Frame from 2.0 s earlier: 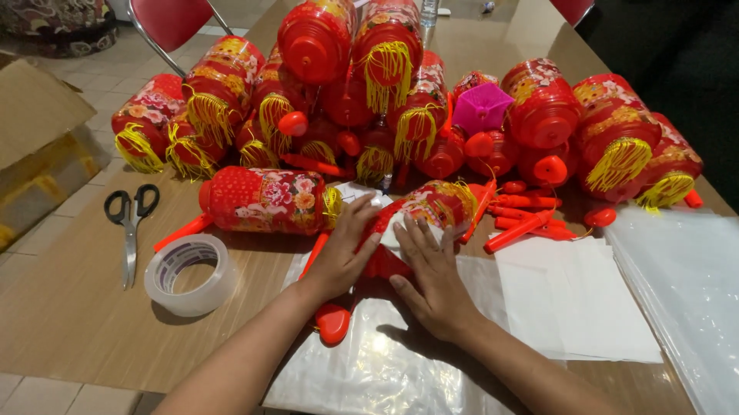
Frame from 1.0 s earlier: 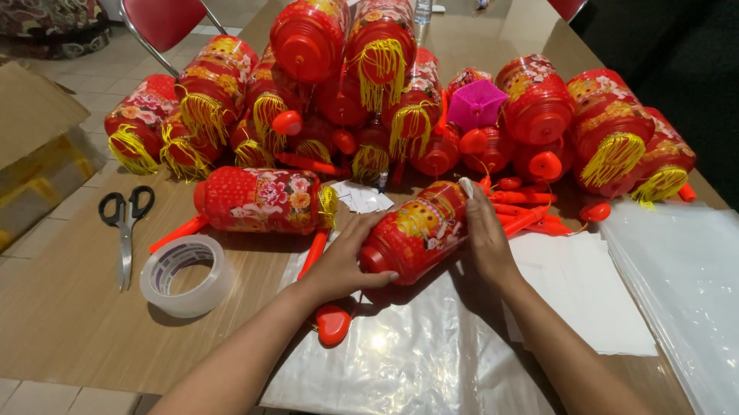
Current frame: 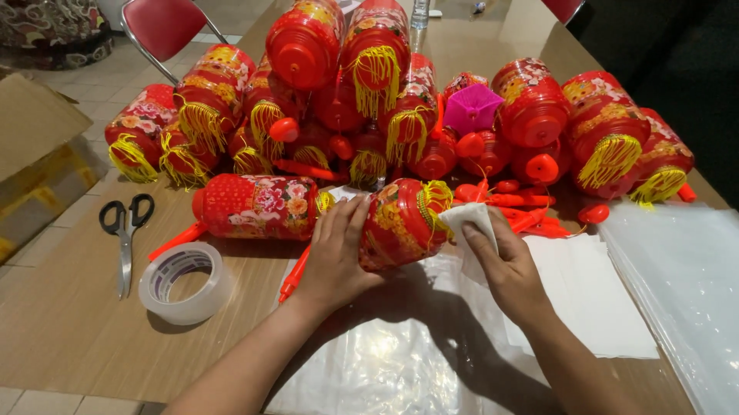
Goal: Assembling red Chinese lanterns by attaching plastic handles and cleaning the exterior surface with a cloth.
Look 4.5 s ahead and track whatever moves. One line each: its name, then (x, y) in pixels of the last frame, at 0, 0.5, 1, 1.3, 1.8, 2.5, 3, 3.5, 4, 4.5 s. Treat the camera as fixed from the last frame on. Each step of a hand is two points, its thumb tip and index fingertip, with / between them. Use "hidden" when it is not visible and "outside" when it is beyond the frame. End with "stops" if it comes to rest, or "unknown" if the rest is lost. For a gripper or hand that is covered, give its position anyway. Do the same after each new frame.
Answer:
red floral lantern with yellow tassel: (398, 224) (404, 240) (390, 229) (391, 237) (411, 260) (428, 286) (417, 253) (408, 234) (405, 236) (399, 244)
white wiping cloth: (469, 226) (443, 245) (417, 244) (419, 236) (456, 225) (471, 247) (481, 218) (473, 235) (443, 254) (446, 244)
left hand: (391, 275)/(370, 196) (403, 286)/(394, 221) (402, 273)/(380, 212) (402, 280)/(383, 217) (406, 307)/(412, 243) (411, 332)/(414, 245) (412, 318)/(383, 212) (410, 294)/(367, 207) (413, 285)/(377, 222) (385, 263)/(403, 234)
right hand: (469, 231)/(454, 218) (443, 280)/(439, 246) (423, 279)/(418, 249) (421, 278)/(422, 242) (472, 234)/(458, 220) (484, 257)/(470, 244) (485, 232)/(481, 218) (468, 246)/(464, 231) (445, 273)/(443, 250) (446, 256)/(441, 240)

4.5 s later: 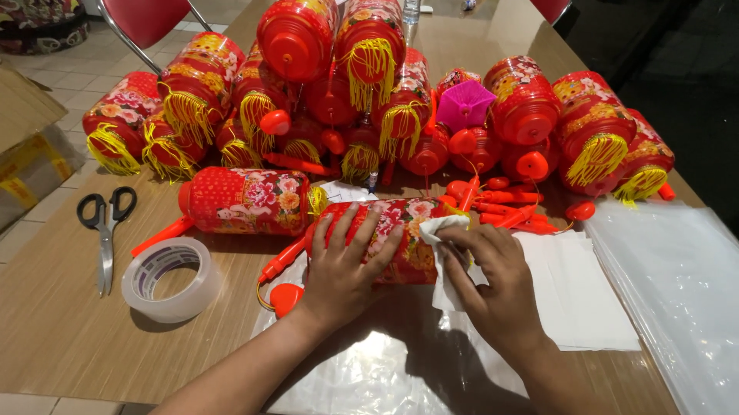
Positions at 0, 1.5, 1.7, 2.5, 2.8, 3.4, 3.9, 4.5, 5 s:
red floral lantern with yellow tassel: (395, 240) (400, 256) (398, 243) (400, 247) (397, 240) (400, 252) (399, 246) (404, 254) (407, 259)
white wiping cloth: (443, 240) (451, 249) (465, 224) (462, 226) (463, 227) (449, 239) (452, 258) (473, 244) (451, 250)
left hand: (380, 258)/(400, 230) (398, 302)/(384, 228) (397, 294)/(376, 211) (400, 295)/(384, 217) (396, 288)/(372, 210) (402, 297)/(382, 226) (393, 291)/(368, 222) (399, 299)/(375, 228) (402, 298)/(389, 233)
right hand: (443, 251)/(438, 236) (458, 271)/(452, 253) (467, 244)/(461, 229) (467, 246)/(462, 230) (469, 246)/(463, 231) (462, 263)/(452, 248) (466, 277)/(455, 265) (483, 263)/(473, 253) (467, 271)/(451, 262)

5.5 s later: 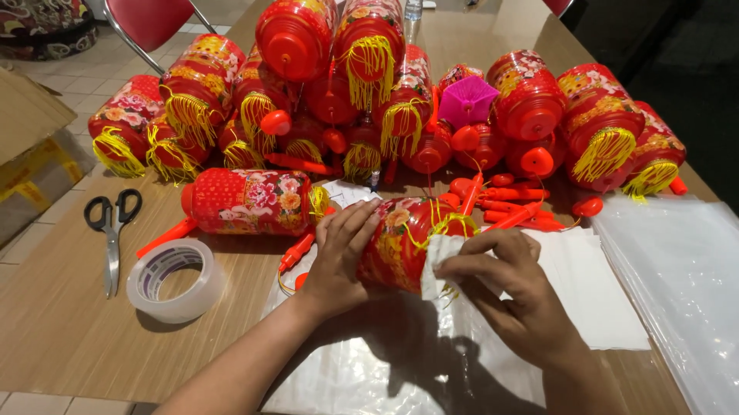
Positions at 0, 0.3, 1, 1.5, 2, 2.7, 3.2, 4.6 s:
red floral lantern with yellow tassel: (402, 244) (406, 246) (436, 297) (417, 276) (387, 246) (389, 242) (393, 249) (404, 258)
white wiping cloth: (441, 263) (455, 254) (451, 236) (466, 227) (445, 239) (417, 280) (450, 234) (459, 215)
left hand: (403, 290)/(379, 219) (403, 292)/(383, 221) (426, 299)/(442, 332) (374, 274)/(367, 214) (389, 300)/(360, 192) (399, 293)/(354, 216) (404, 296)/(364, 227) (412, 312)/(371, 233)
right hand: (456, 283)/(440, 271) (468, 277)/(458, 261) (445, 242)/(427, 236) (441, 260)/(455, 224) (454, 251)/(452, 228) (420, 289)/(423, 283) (453, 252)/(449, 242) (463, 228)/(460, 215)

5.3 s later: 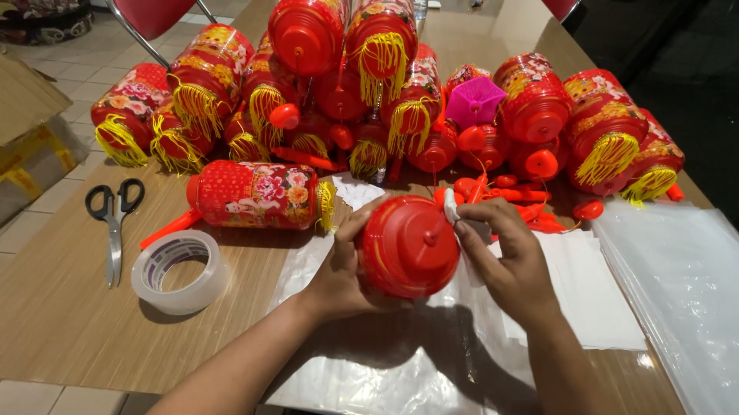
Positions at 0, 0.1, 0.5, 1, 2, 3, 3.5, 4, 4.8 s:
red floral lantern with yellow tassel: (406, 249) (407, 250) (407, 240) (403, 265) (403, 241) (409, 255) (414, 258) (417, 265) (411, 257)
white wiping cloth: (451, 211) (453, 211) (410, 301) (434, 224) (485, 224) (451, 257) (462, 255) (455, 245) (450, 276)
left hand: (409, 309)/(372, 215) (411, 308)/(371, 217) (417, 286)/(371, 223) (409, 317)/(410, 252) (415, 297)/(371, 210) (417, 314)/(379, 227) (420, 309)/(385, 231) (424, 318)/(397, 240) (417, 312)/(380, 225)
right hand: (462, 230)/(456, 216) (459, 229)/(456, 220) (410, 313)/(403, 297) (445, 249)/(437, 235) (488, 240)/(492, 224) (457, 286)/(453, 267) (469, 278)/(466, 266) (459, 271)/(456, 261) (462, 299)/(453, 291)

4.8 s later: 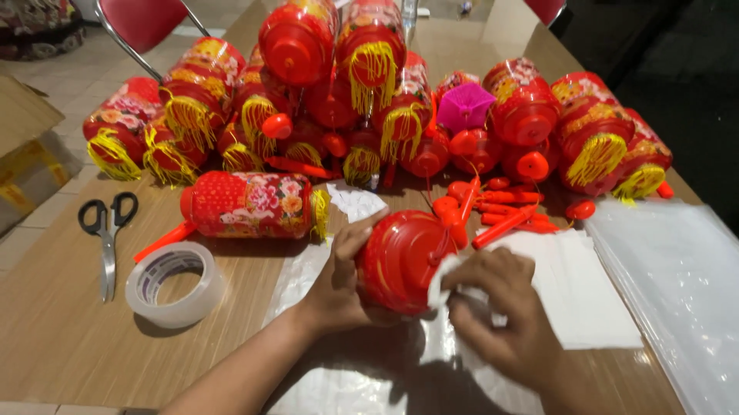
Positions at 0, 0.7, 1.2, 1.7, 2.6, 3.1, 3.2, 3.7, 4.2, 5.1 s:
red floral lantern with yellow tassel: (404, 263) (411, 277) (404, 273) (407, 265) (383, 277) (385, 278) (397, 277) (411, 236) (367, 230) (367, 230)
white wiping cloth: (443, 281) (453, 264) (431, 287) (446, 288) (479, 246) (444, 281) (442, 280) (468, 267) (439, 317) (419, 256)
red plastic handle with heart piece: (455, 225) (455, 225) (455, 225) (455, 225) (447, 266) (414, 333) (417, 334) (432, 302) (383, 352) (374, 356)
left hand: (412, 317)/(372, 233) (419, 328)/(397, 252) (411, 324)/(390, 245) (413, 324)/(378, 239) (345, 235)/(358, 194) (369, 232)/(358, 187) (380, 251)/(369, 213) (386, 276)/(395, 250) (393, 236)/(425, 244) (410, 266)/(421, 258)
right hand: (456, 303)/(446, 296) (462, 287)/(456, 280) (439, 316)/(433, 300) (454, 311)/(450, 300) (464, 243)/(455, 242) (437, 264)/(415, 254) (435, 263)/(415, 252) (461, 239)/(443, 230) (411, 289)/(391, 290) (425, 274)/(414, 266)

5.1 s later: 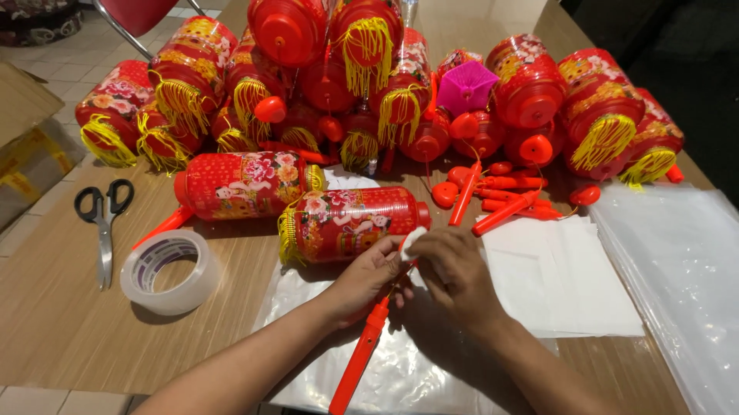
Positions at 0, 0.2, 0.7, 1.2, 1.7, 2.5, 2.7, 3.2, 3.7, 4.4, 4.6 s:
white wiping cloth: (413, 243) (406, 238) (424, 236) (422, 270) (423, 293) (423, 243) (427, 272) (433, 271) (435, 289) (445, 300) (447, 271)
red plastic handle with heart piece: (367, 344) (367, 341) (364, 339) (365, 342) (363, 341) (374, 350) (376, 348) (376, 345) (382, 351) (426, 361) (423, 362)
left hand: (405, 253)/(417, 245) (406, 260)/(411, 256) (402, 249)/(411, 244) (411, 258)/(412, 235) (411, 264)/(412, 236) (420, 284)/(418, 246) (418, 282)/(419, 243) (401, 256)/(412, 227) (421, 277)/(419, 243) (389, 235)/(424, 235) (393, 241)/(418, 236)
right hand: (419, 261)/(408, 253) (417, 264)/(402, 249) (431, 251)/(419, 245) (424, 254)/(416, 246) (423, 266)/(423, 267) (432, 258)/(426, 256) (426, 267)/(425, 268) (430, 269)/(428, 264) (434, 257)/(433, 253) (421, 263)/(424, 253) (441, 246)/(449, 233)

